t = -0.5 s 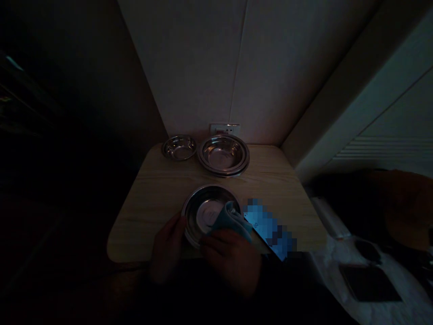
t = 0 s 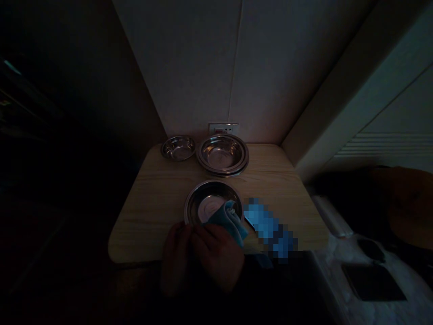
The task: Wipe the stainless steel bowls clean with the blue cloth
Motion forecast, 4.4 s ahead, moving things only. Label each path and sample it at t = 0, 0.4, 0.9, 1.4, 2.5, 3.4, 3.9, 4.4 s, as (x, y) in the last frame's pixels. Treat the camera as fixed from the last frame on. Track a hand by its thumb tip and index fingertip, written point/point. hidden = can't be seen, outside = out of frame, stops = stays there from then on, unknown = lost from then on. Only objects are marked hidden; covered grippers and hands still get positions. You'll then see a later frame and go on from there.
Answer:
stainless steel bowl: (214, 210) (216, 215) (218, 216) (218, 219) (219, 217) (212, 229) (217, 226) (215, 223)
blue cloth: (228, 223) (235, 222) (234, 223) (235, 225) (233, 226) (228, 222) (226, 217) (223, 210)
right hand: (194, 239)/(190, 238) (205, 246)/(199, 243) (209, 252)/(203, 251) (212, 253)/(203, 249) (206, 251)/(198, 248) (213, 259)/(211, 257) (201, 228)/(201, 229) (204, 233)/(204, 234)

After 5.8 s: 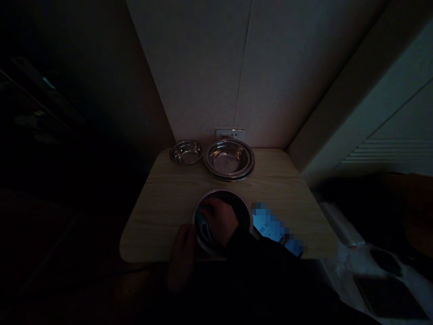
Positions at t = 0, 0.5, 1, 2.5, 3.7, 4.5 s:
stainless steel bowl: (223, 222) (218, 220) (214, 218) (218, 219) (220, 231) (220, 226)
blue cloth: (206, 227) (196, 231) (221, 228) (230, 231) hidden (234, 208)
right hand: (201, 209)/(198, 205) (194, 223)/(193, 219) (196, 244)/(195, 243) (203, 255)/(197, 247) unknown

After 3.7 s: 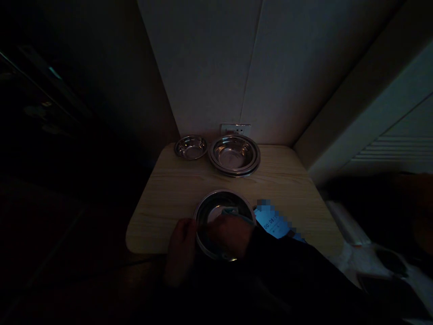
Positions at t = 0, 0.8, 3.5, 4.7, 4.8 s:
stainless steel bowl: (225, 225) (226, 220) (221, 216) stops
blue cloth: hidden (240, 203) (235, 223) (237, 223) (241, 220)

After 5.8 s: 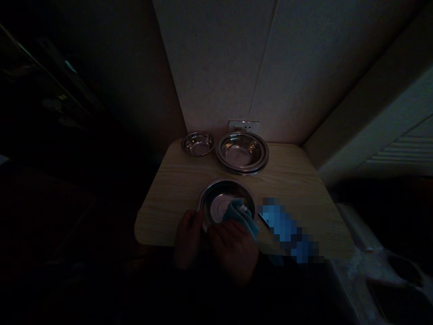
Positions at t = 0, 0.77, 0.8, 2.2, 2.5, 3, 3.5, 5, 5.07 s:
stainless steel bowl: (227, 209) (229, 209) (229, 210) (226, 216) (234, 211) (235, 213) (235, 218) (232, 197) (232, 197)
blue cloth: (239, 218) (242, 219) (243, 219) (245, 217) (247, 216) (247, 218) (268, 231) (247, 197) (248, 196)
left hand: (204, 210)/(204, 219) (203, 216)/(204, 221) (203, 216)/(204, 221) (202, 206)/(202, 213) (205, 214)/(208, 220) (211, 219)/(212, 226) (211, 224)/(213, 232) (210, 202)/(210, 209) (210, 202)/(210, 209)
right hand: (211, 234)/(208, 235) (217, 239)/(213, 236) (218, 240)/(213, 237) (227, 251)/(218, 244) (236, 245)/(226, 237) (237, 249)/(227, 243) (267, 258)/(249, 239) (222, 208)/(221, 210) (224, 208)/(223, 210)

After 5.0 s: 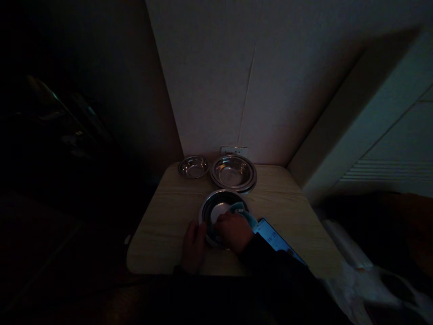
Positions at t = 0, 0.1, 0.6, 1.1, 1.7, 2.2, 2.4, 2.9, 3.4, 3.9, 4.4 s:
stainless steel bowl: (225, 218) (225, 217) (224, 222) (225, 229) (226, 229) (228, 231) (228, 228) (227, 226) (224, 227) (224, 234) (226, 230)
blue cloth: (239, 217) (240, 215) (233, 217) (237, 220) (240, 225) (241, 228) (241, 225) (237, 216) stops
right hand: (216, 229)/(215, 232) (218, 229)/(217, 232) (215, 223)/(214, 222) unknown

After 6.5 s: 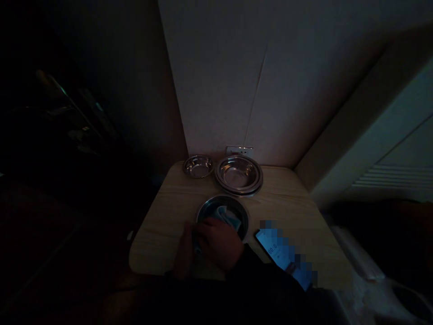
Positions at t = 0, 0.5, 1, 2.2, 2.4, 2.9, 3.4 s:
blue cloth: (227, 221) (227, 227) (231, 228) (238, 228) stops
right hand: (197, 235)/(193, 234) (202, 246)/(198, 239) (207, 253)/(202, 246) (224, 259)/(216, 253) (215, 254)/(209, 246) stops

